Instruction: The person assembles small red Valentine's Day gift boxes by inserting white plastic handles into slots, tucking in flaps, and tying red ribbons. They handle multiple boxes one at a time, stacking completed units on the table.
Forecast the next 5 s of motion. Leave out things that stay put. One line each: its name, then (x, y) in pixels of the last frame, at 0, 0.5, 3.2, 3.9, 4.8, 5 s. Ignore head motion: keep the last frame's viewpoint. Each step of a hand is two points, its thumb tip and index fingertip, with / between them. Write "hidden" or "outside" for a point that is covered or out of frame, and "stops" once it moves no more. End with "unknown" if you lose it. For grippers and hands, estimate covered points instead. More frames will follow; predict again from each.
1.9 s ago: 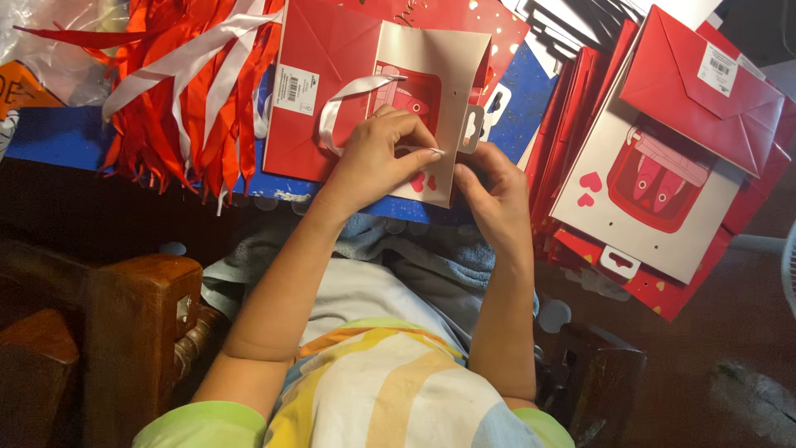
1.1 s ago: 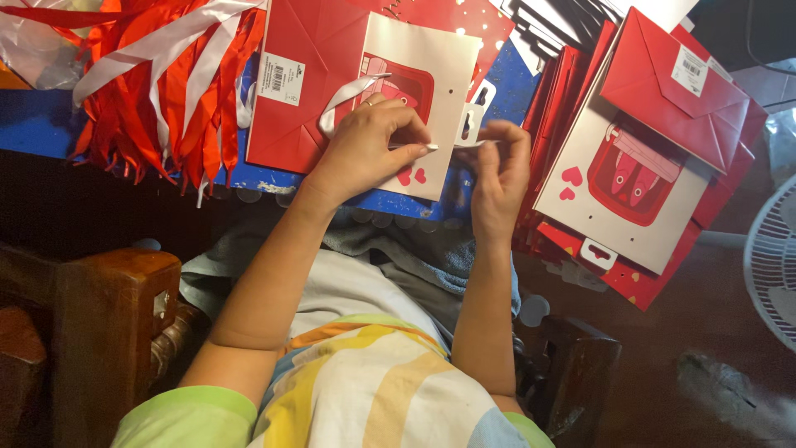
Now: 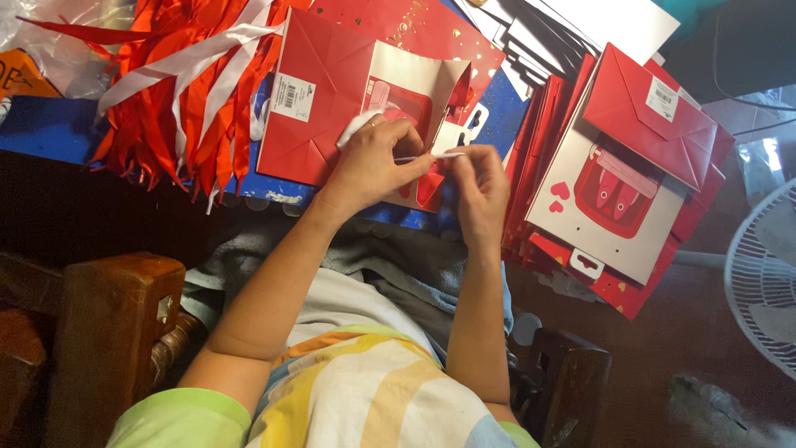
cream and red gift bag with backpack print: (367, 112) (371, 110) (384, 106) stops
white satin ribbon: (367, 122) (363, 121) (391, 165) (407, 143) (445, 157) (462, 155)
right hand: (458, 156)/(454, 152) (438, 162)/(440, 156) (455, 157)/(453, 137) (468, 150)/(467, 147) (453, 164)/(454, 154) (467, 156)/(467, 152)

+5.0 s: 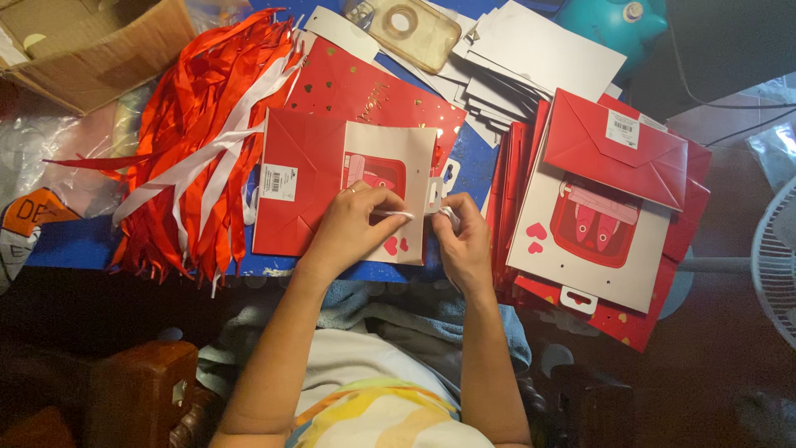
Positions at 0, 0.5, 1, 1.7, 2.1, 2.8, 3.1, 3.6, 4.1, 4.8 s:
cream and red gift bag with backpack print: (346, 187) (346, 184) (346, 183) (345, 183) (346, 184) (346, 183) (346, 182) (348, 183) (345, 185) (333, 171)
white satin ribbon: (429, 214) (451, 204) (443, 210) (444, 216) (447, 217) (436, 224) (436, 223) (437, 224) (439, 222) (289, 163)
left hand: (406, 219)/(399, 209) (401, 218)/(398, 208) (398, 222)/(400, 209) (397, 216)/(396, 207) (405, 215)/(403, 204) (406, 215)/(404, 205) (408, 215)/(405, 206) (408, 211)/(403, 204) (403, 210)/(400, 197) (213, 164)/(234, 159)
right hand: (435, 214)/(434, 210) (444, 206)/(446, 188) (428, 211)/(425, 209) (430, 213)/(430, 211) (439, 211)/(439, 203) (431, 222)/(425, 202) (433, 222)/(427, 208) (435, 226)/(424, 206) (439, 220)/(426, 197) (383, 172)/(375, 153)

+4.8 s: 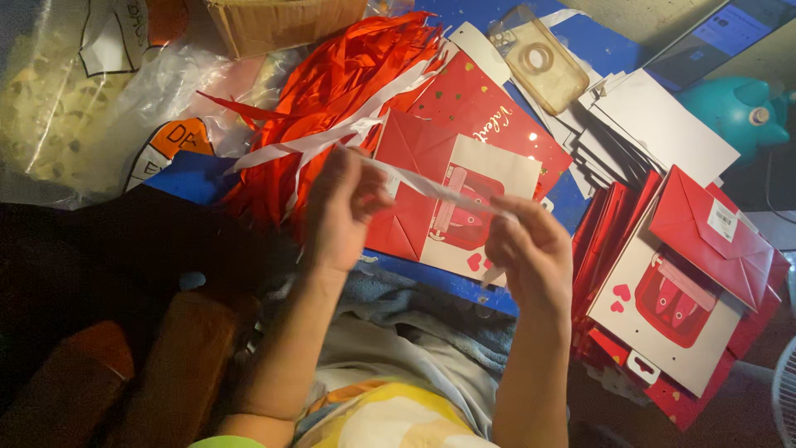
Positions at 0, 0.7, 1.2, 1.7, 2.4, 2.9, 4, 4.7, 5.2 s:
white satin ribbon: (429, 188) (340, 113) stops
left hand: (349, 164)/(366, 163) (389, 212)/(317, 172) (436, 226)/(420, 178) (433, 214)/(419, 201) (433, 210)/(424, 209) (435, 214)/(427, 208) (435, 238)/(428, 196) (436, 223)/(444, 175) (438, 223)/(441, 178)
right hand: (505, 218)/(497, 196) (495, 205)/(489, 189) (462, 199)/(460, 191) (462, 198)/(459, 188) (466, 198)/(464, 188) (450, 194)/(461, 199) (475, 223)/(476, 218) (461, 203)/(458, 188) (459, 193)/(461, 195)

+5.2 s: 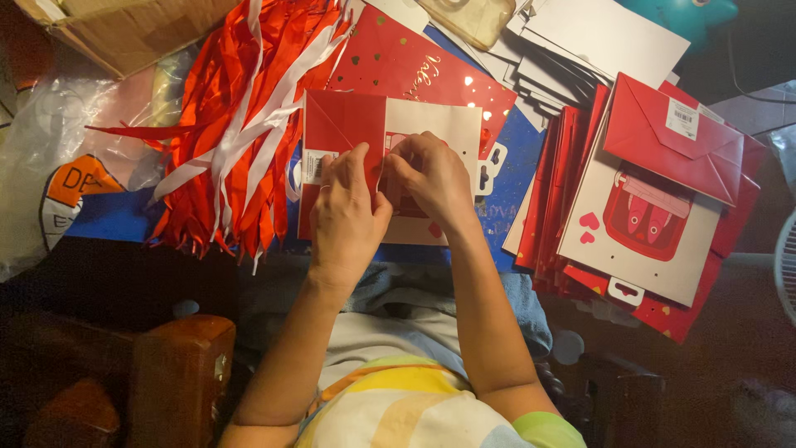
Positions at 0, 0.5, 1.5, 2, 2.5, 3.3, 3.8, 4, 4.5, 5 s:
cream and red gift bag with backpack print: (389, 168) (389, 166) (381, 152) (378, 145) (384, 154) (398, 172) (414, 176) (443, 179) (438, 156) (440, 174)
left hand: (376, 192)/(362, 145) (377, 193)/(363, 148) (386, 187)/(361, 150) (382, 182)/(357, 151) (379, 186)/(366, 153) (485, 217)/(451, 153) (436, 205)/(432, 198) (443, 223)/(445, 213) (373, 164)/(422, 120) (351, 164)/(376, 129)

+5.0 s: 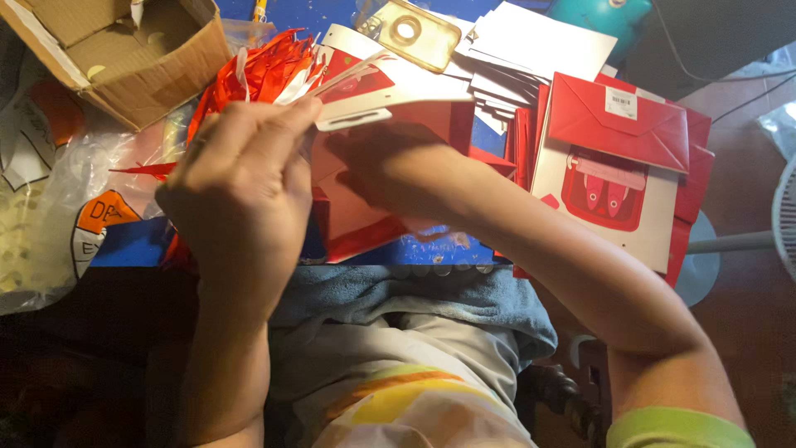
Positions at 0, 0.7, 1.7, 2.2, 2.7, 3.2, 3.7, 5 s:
cream and red gift bag with backpack print: (379, 149) (369, 154) (404, 181) (415, 249) (526, 182) (635, 194) (642, 180) (642, 180)
red Happy Valentine's Day gift bag with gold hearts: (379, 100) (379, 100) (379, 100) (379, 100) (379, 100) (379, 100) (379, 100) (380, 140)
left hand: (299, 141)/(309, 107) (346, 212)/(208, 142) (369, 209)/(347, 186) (359, 219)/(344, 214) (430, 213)/(450, 206) (585, 287)/(607, 245) (518, 214)/(521, 168) (419, 203)/(415, 166)
right hand: (345, 183)/(342, 161) (422, 208)/(520, 86) (439, 206)/(462, 174) (448, 215)/(467, 176) (624, 263)/(634, 212) (702, 239)/(732, 221) (608, 222)/(632, 195) (451, 211)/(463, 170)

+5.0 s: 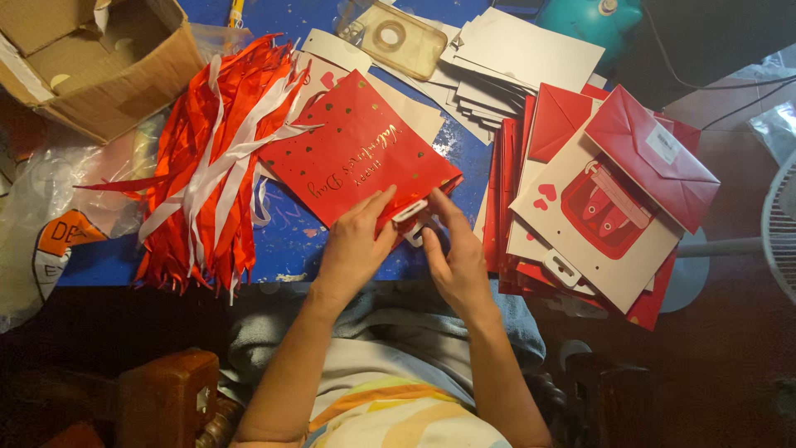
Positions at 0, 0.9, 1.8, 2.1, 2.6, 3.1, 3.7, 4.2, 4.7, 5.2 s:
red Happy Valentine's Day gift bag with gold hearts: (358, 156) (347, 184) (352, 178) stops
red satin ribbon: hidden (406, 205) (404, 206) (398, 204) (391, 188) (397, 195) (393, 191) (392, 191) (389, 190) (385, 181)
left hand: (395, 223)/(390, 185) (401, 195)/(394, 199) (395, 199)/(399, 200) (392, 193)/(394, 195) (379, 178)/(386, 180) (408, 206)/(406, 196) (400, 196)/(397, 194) (401, 193)/(398, 191) (395, 189)/(396, 190) (394, 180)/(389, 167)
right hand: (426, 232)/(437, 191) (428, 200)/(436, 171) (443, 218)/(435, 202) (423, 213)/(426, 190) (420, 205)/(428, 199) (420, 205)/(426, 198) (420, 202)/(423, 191) (420, 199)/(423, 188) stops

